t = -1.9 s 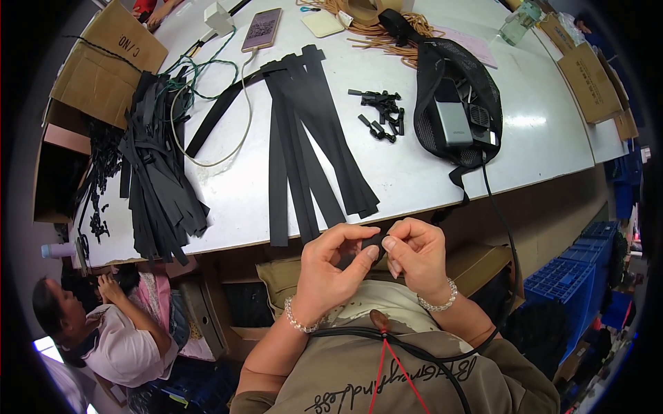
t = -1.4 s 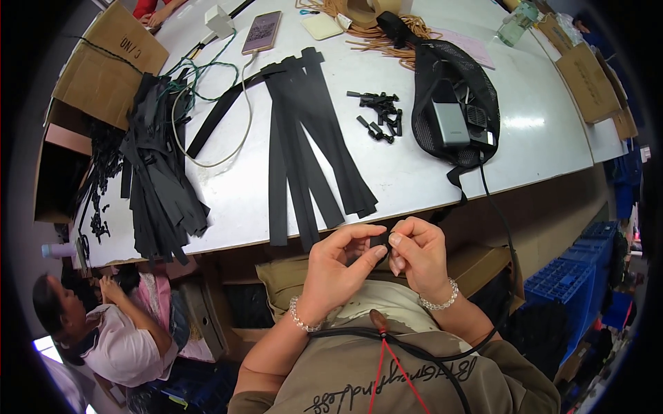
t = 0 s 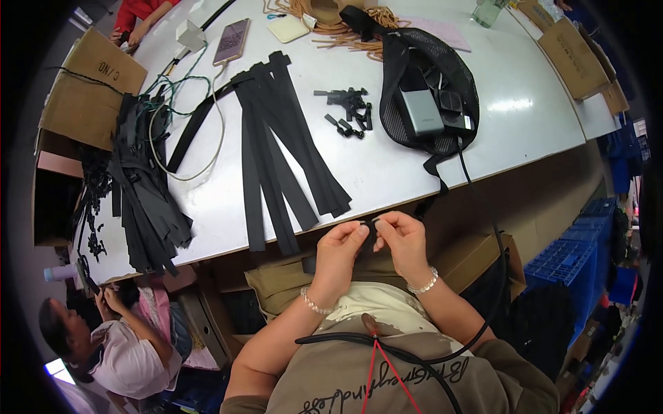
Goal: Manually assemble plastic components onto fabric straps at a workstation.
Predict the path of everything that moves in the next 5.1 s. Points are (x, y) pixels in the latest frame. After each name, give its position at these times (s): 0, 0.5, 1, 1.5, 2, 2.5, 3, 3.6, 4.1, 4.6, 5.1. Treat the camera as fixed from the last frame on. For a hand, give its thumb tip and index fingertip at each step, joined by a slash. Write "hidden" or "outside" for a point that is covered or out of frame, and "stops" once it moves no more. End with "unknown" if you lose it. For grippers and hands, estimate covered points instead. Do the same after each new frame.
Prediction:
black fabric zipper strap: (368, 240) (369, 250) (366, 246) (366, 242) (366, 244) (364, 249) (355, 252) (357, 244) (357, 249) stops
small black zipper slider: (372, 223) (371, 234) (369, 232) (367, 222) (368, 230) (365, 242) (359, 241) hidden hidden (359, 242) (362, 237)
left hand: (363, 230)/(366, 225) (366, 245)/(365, 240) (361, 233)/(362, 229) (358, 224)/(366, 224) (361, 235)/(363, 231) (360, 249)/(357, 243) (358, 249)/(353, 237) (362, 250)/(360, 246) (361, 254)/(360, 250) (361, 254)/(359, 248) (356, 242)/(355, 236)
right hand: (380, 222)/(378, 223) (382, 241)/(380, 234) (378, 232)/(377, 232) (373, 220)/(373, 222) (377, 229)/(377, 226) (377, 244)/(376, 240) (369, 239)/(366, 236) (370, 243)/(366, 235) (369, 247)/(362, 241) (369, 246)/(363, 237) (373, 239)/(371, 233)

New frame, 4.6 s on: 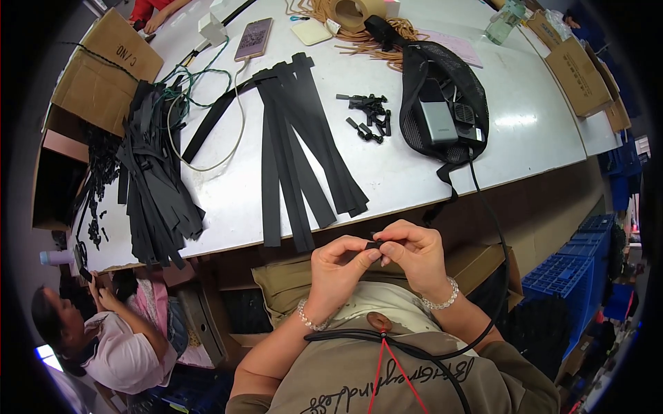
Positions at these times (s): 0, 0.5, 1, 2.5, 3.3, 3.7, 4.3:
black fabric zipper strap: (373, 248) (372, 252) (372, 246) (379, 245) (361, 252) (388, 233) (363, 237)
small black zipper slider: (375, 242) (376, 238) (373, 226) (381, 237) hidden hidden hidden
left hand: (376, 253)/(375, 248) (370, 243)/(369, 237) (368, 231)/(367, 230) (375, 248)/(373, 240) (363, 218)/(362, 219) (362, 170)/(353, 183) (334, 187)/(332, 197)
right hand: (385, 245)/(380, 237) (387, 241)/(384, 235) (383, 227)/(380, 229) (391, 242)/(393, 236) (371, 227)/(362, 228) (381, 187)/(361, 187) (354, 212)/(341, 205)

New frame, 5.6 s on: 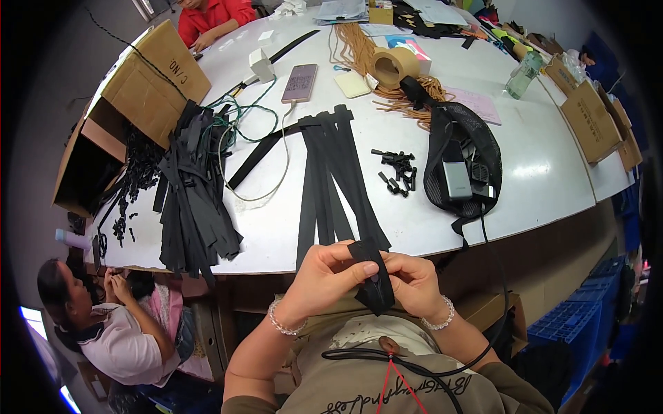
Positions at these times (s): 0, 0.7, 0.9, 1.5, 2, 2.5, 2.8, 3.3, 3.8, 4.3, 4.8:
black fabric zipper strap: (375, 282) (374, 280) (377, 281) (385, 282) (393, 289) (395, 287) (393, 292) (387, 300) (389, 308) stops
left hand: (375, 265)/(383, 258) (379, 269)/(383, 251) (383, 279)/(380, 241) (396, 282)/(393, 241) (405, 296)/(393, 235) (407, 299)/(398, 245) (395, 287)/(390, 245) (383, 280)/(379, 257) (387, 289)/(385, 270) (384, 285)/(387, 263) (373, 271)/(382, 263)
right hand: (382, 280)/(375, 276) (380, 274)/(374, 270) (385, 273)/(384, 269) (394, 273)/(391, 267) (393, 265)/(391, 260) (398, 254)/(393, 251) (395, 255)/(389, 254) (392, 272)/(394, 260) (389, 277)/(387, 268) (391, 274)/(386, 266) (391, 280)/(392, 285)

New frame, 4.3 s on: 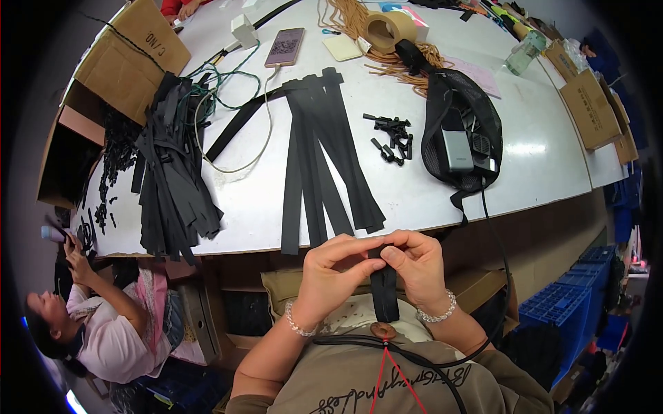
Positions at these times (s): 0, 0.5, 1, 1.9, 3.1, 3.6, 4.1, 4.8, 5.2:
black fabric zipper strap: (384, 290) (382, 289) (383, 295) (376, 296) (379, 298) (371, 294) (372, 298) (376, 290) (384, 285)
small black zipper slider: hidden (376, 248) (376, 253) (360, 245) (368, 262) hidden hidden (352, 243) (366, 248)
left hand: (379, 263)/(383, 239) (367, 248)/(377, 239) (366, 253)/(374, 246) (353, 252)/(361, 240) (360, 258)/(369, 255) (354, 255)/(360, 251) (358, 257)/(363, 254) (352, 254)/(350, 235) (362, 262)/(359, 237)
right hand: (387, 251)/(381, 243) (387, 258)/(388, 264) (386, 264)/(391, 266) (380, 260)/(377, 269) (377, 262)/(383, 270) (371, 266)/(379, 272) (376, 269)/(381, 273) (400, 349)/(400, 337) outside

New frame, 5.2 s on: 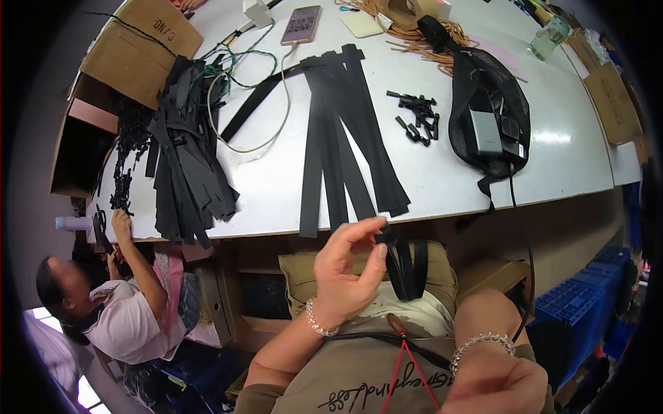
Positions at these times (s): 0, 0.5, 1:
right hand: outside (395, 247)/(396, 246) (393, 248)/(390, 241)

